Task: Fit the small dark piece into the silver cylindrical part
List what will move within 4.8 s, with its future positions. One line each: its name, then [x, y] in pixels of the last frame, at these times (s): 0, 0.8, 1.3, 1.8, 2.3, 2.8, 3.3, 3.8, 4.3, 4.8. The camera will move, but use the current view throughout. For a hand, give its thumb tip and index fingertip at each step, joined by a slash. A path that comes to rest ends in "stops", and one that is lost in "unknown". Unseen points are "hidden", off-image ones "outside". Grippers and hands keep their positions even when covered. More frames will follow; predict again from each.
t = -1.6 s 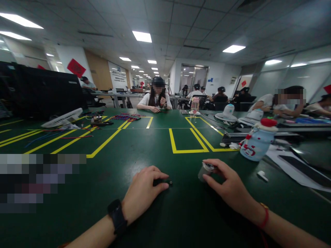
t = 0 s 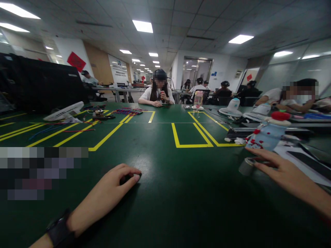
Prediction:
silver cylindrical part: [246, 167] [184, 170] [186, 173] [252, 165] [251, 167] [251, 167] [251, 168] [179, 174] [179, 172] [204, 164]
small dark piece: hidden [184, 165] [176, 178] [174, 177] hidden hidden hidden hidden [178, 165] [173, 179]
left hand: [140, 176]/[142, 173] [181, 166]/[183, 164] [177, 176]/[179, 175] [130, 172]/[134, 168] [137, 175]/[139, 173] [139, 173]/[140, 173] [138, 174]/[140, 174] [141, 175]/[142, 174] [176, 159]/[180, 161] [165, 170]/[167, 162]
right hand: [254, 163]/[248, 154] [184, 181]/[185, 157] [188, 182]/[186, 163] [246, 167]/[251, 154] [181, 173]/[180, 172] [254, 160]/[255, 159] [256, 164]/[253, 156] [181, 176]/[174, 161] [178, 181]/[179, 163] [204, 168]/[204, 153]

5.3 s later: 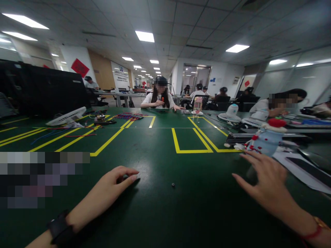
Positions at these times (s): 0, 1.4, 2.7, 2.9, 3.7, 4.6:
silver cylindrical part: hidden hidden [188, 179] [226, 172] [248, 173] [248, 173]
left hand: [137, 176]/[140, 173] [138, 180]/[140, 179] [173, 181]/[175, 180] [149, 171]/[152, 168] [132, 181]/[136, 179] [133, 183]/[137, 179]

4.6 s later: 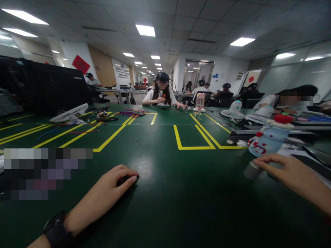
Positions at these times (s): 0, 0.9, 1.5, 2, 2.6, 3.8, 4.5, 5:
silver cylindrical part: [252, 171] [180, 174] [184, 175] [205, 171] [256, 172] [256, 172] [237, 169] [180, 176]
small dark piece: hidden [180, 170] [182, 166] [175, 179] [175, 179] hidden hidden [180, 170]
left hand: [136, 179]/[140, 175] [176, 171]/[179, 168] [181, 164]/[184, 167] [169, 176]/[172, 173] [141, 175]/[144, 175] [142, 178]/[145, 180] [143, 178]/[145, 180] [161, 174]/[165, 172]

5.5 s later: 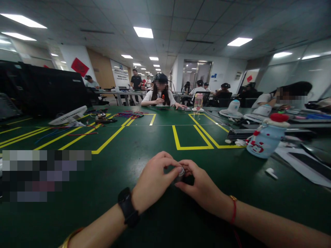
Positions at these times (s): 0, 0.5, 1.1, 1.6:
silver cylindrical part: [180, 174] [184, 173] [255, 168] [255, 168]
small dark piece: [176, 175] [175, 181] [172, 180] hidden
left hand: [180, 165]/[183, 167] [173, 179]/[175, 175] [142, 174]/[144, 175] [141, 174]/[143, 179]
right hand: [179, 185]/[177, 165] [186, 180]/[183, 163] [249, 171]/[255, 153] [185, 169]/[182, 172]

